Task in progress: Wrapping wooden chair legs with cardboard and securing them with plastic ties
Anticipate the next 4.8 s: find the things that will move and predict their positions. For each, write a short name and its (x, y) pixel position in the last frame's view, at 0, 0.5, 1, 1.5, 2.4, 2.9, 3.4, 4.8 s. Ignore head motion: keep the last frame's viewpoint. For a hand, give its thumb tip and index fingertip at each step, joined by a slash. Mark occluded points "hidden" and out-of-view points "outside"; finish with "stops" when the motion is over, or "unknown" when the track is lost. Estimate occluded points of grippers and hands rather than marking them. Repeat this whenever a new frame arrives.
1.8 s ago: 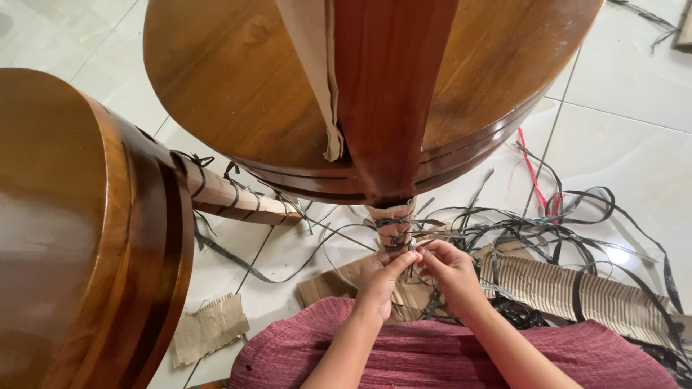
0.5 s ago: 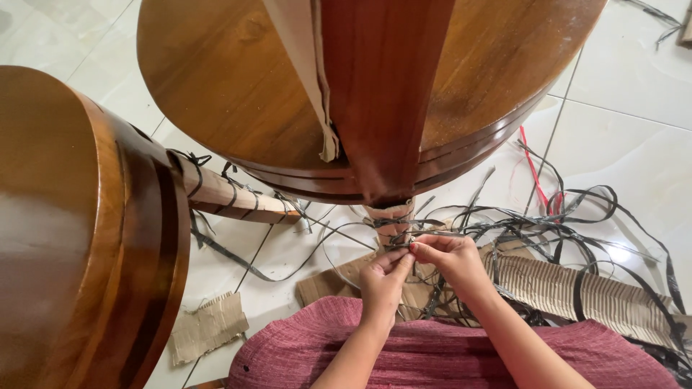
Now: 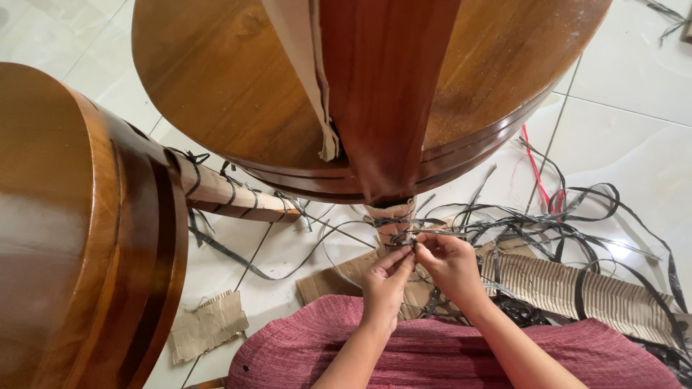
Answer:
black plastic tie: hidden hidden hidden hidden hidden hidden (432, 297) (415, 233)
left hand: (414, 261)/(411, 247) (414, 263)/(411, 243) (405, 266)/(398, 257) (403, 273)/(391, 268) (418, 333)/(410, 329) (423, 294)/(416, 265) (424, 270)/(429, 267) (380, 231)/(386, 223)
right hand: (415, 249)/(412, 247) (420, 248)/(415, 240) (415, 241)/(416, 231) (416, 229)/(434, 223) (436, 279)/(431, 279) (433, 275)/(427, 274) (448, 312)/(446, 319) (425, 230)/(416, 222)

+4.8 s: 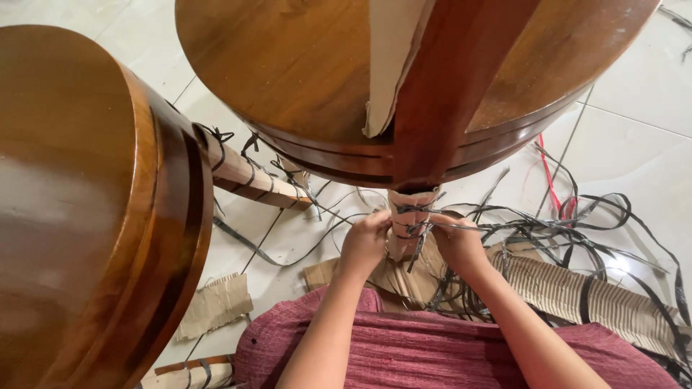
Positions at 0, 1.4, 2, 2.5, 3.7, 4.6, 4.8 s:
black plastic tie: (424, 229) (414, 286) (430, 301) (441, 290) (433, 296) (430, 290) (434, 296)
left hand: (390, 224)/(395, 217) (418, 270)/(409, 263) (416, 271)/(407, 264) (417, 272)/(409, 262) (424, 274)/(416, 266) (423, 275)/(418, 269) (422, 272)/(414, 261)
right hand: (433, 227)/(425, 219) (416, 283)/(418, 297) (437, 325)/(443, 323) (491, 259)/(489, 263) (483, 281)/(486, 290) (462, 335)/(472, 348) (462, 295)/(461, 298)

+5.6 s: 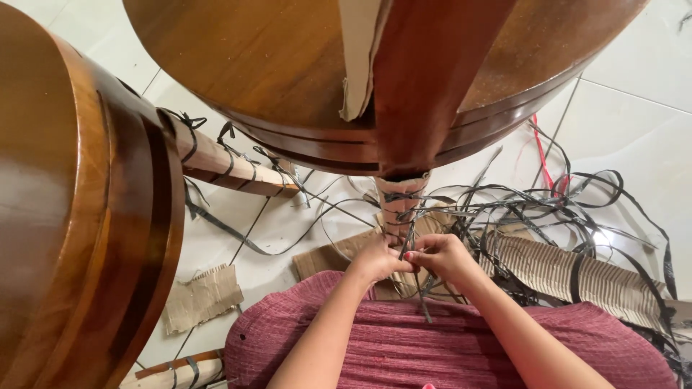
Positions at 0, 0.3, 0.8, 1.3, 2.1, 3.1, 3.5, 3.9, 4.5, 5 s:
black plastic tie: (413, 266) (412, 263) (405, 254) (406, 255) (411, 266) (408, 245) (407, 248) (414, 243) (418, 241) (423, 245)
left hand: (414, 269)/(405, 248) (408, 243)/(404, 244) (401, 246)/(397, 247) (406, 254)/(409, 252) (411, 278)/(409, 281) (402, 251)/(399, 265) (403, 246)/(401, 250) (408, 236)/(413, 238) (420, 242)/(413, 241) (419, 237)/(412, 238)
right hand: (408, 259)/(411, 259) (412, 263)/(416, 255) (410, 257)/(414, 252) (410, 254)/(414, 249) (419, 269)/(414, 264) (430, 223)/(423, 226) (427, 224)/(426, 225) (428, 227)/(426, 228) (432, 234)/(430, 236) (433, 257)/(434, 255)

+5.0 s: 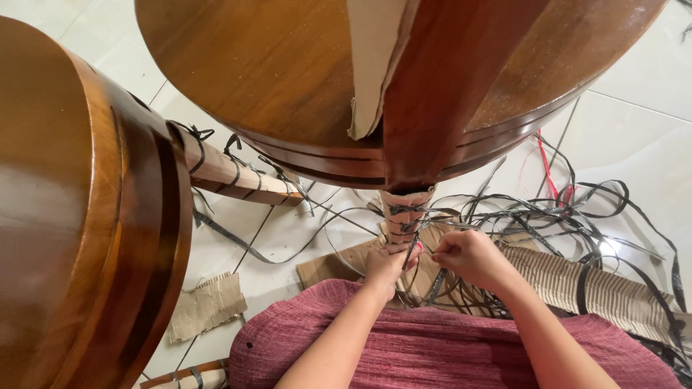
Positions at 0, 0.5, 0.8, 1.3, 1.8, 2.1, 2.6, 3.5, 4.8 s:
black plastic tie: (425, 251) (414, 263) (413, 263) (416, 262) (419, 253) (418, 253) (415, 249) stops
right hand: (435, 263)/(436, 260) (419, 264)/(415, 254) (420, 257)/(417, 250) (424, 251)/(419, 243) (423, 248)/(420, 241) (421, 250)/(419, 240) (418, 248)/(418, 241) (423, 246)/(418, 240) (420, 239)/(418, 238)

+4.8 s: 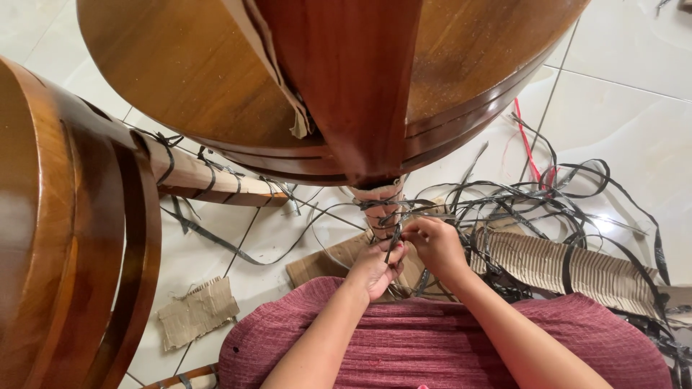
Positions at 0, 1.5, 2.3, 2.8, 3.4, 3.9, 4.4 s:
wooden chair with round seat and backrest: (330, 61) (330, 61) (330, 61) outside outside outside outside
left hand: (407, 245)/(404, 241) (394, 268)/(398, 275) (387, 258)/(360, 209) (402, 222)/(384, 189) (399, 230)/(392, 205) (390, 215)/(382, 201) (333, 220)/(316, 214)
right hand: (406, 233)/(404, 231) (407, 222)/(409, 216) (455, 187)/(455, 184) (561, 49)/(521, 35) (581, 106)/(540, 91) (593, 81)/(536, 83) (466, 144)/(445, 146)

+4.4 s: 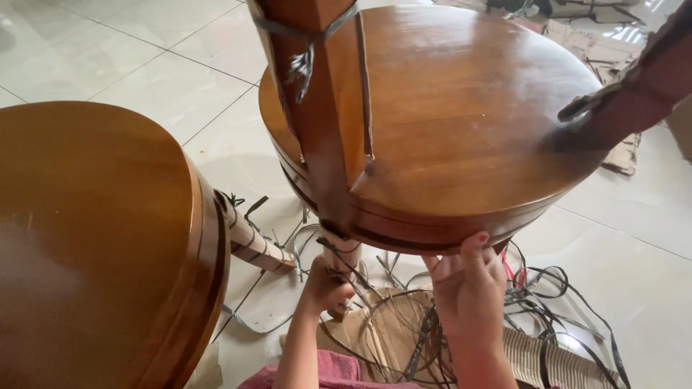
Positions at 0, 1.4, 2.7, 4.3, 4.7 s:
wooden chair with round seat and backrest: (432, 121) (423, 132) (447, 126) (392, 123) (392, 132)
left hand: (346, 291)/(334, 283) (336, 275)/(299, 250) (413, 326)/(396, 278) unknown
right hand: (481, 236)/(463, 236) (494, 241)/(489, 227) (458, 313)/(474, 326) (424, 301)/(433, 287) (426, 310)/(433, 298)

